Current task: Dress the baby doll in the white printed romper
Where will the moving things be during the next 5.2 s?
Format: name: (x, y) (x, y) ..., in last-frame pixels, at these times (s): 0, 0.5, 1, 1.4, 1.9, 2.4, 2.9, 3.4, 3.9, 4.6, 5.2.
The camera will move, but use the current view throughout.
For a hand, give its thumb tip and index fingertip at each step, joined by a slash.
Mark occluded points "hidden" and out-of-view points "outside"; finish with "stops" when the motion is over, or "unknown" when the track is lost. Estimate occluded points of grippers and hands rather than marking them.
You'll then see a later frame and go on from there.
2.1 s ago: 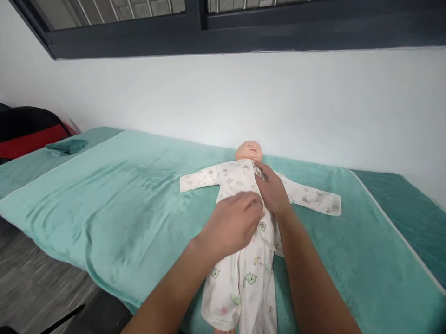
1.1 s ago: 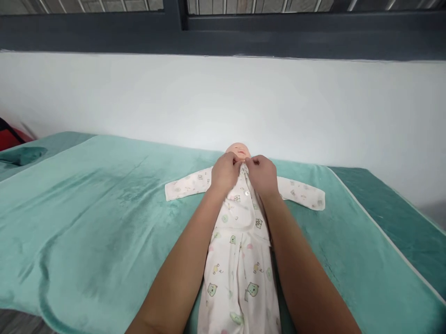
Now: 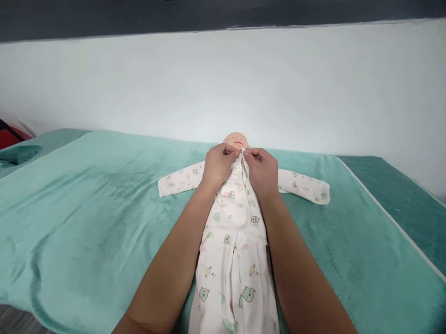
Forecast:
left hand: (238, 151)/(238, 153) (238, 150)/(238, 154) (236, 156)/(239, 152) (233, 158)/(238, 161) (231, 162)/(237, 162) (234, 161)/(242, 155) (232, 165)/(241, 159) (228, 163)/(236, 162) (239, 169)/(237, 172) (238, 168)/(240, 169) (238, 172)/(237, 166)
right hand: (246, 151)/(243, 153) (241, 156)/(239, 158) (237, 161)/(235, 161) (238, 173)/(238, 166) (240, 177)/(243, 174) (240, 174)/(247, 179) (245, 166)/(252, 178) (245, 166)/(250, 176) (244, 169)/(243, 172) (238, 174)/(241, 172) (237, 188)/(245, 179)

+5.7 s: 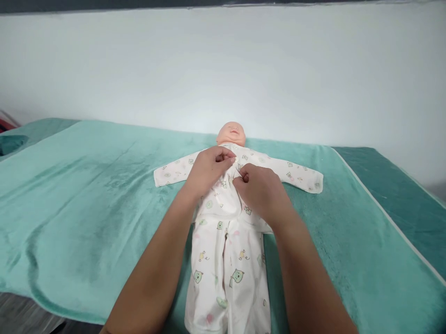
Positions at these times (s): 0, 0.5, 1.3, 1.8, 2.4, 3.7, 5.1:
left hand: (233, 159)/(236, 159) (233, 155)/(233, 160) (237, 180)/(231, 181) (236, 172)/(233, 173) (239, 174)/(231, 173) (237, 187)/(232, 179) (231, 151)/(236, 144)
right hand: (241, 180)/(248, 184) (242, 178)/(244, 183) (238, 175)/(244, 187) (239, 171)/(241, 182) (235, 174)/(238, 175) (236, 175)/(241, 172) (236, 154)/(229, 150)

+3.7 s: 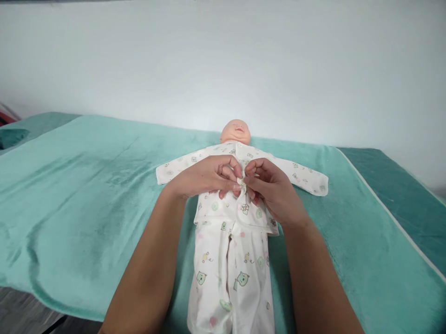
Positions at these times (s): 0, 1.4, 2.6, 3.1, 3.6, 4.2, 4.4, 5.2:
white printed romper: (233, 210) (234, 208) (235, 201) (235, 203) (235, 201) (232, 212) (235, 215) (235, 217)
left hand: (243, 187)/(238, 179) (236, 150)/(241, 142) (162, 178)/(160, 165) (162, 171)/(159, 152) (159, 174)/(159, 156) (157, 194)/(162, 181) (196, 224)/(200, 208) (195, 314)/(198, 296)
right hand: (242, 175)/(247, 171) (242, 153)/(234, 149) (316, 187)/(321, 181) (321, 184)/(318, 173) (321, 186)/(320, 176) (263, 225)/(261, 202) (254, 247)/(250, 221) outside

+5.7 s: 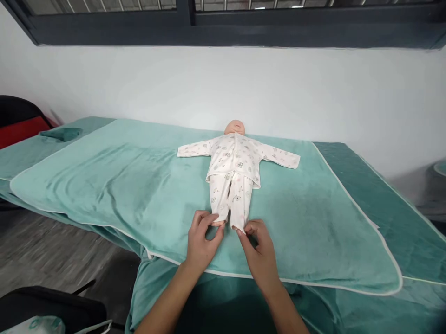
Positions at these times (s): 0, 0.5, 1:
left hand: (219, 222)/(218, 215) (216, 227)/(223, 220) (211, 227)/(217, 220)
right hand: (239, 227)/(243, 234) (229, 224)/(227, 216) (227, 230)/(219, 228)

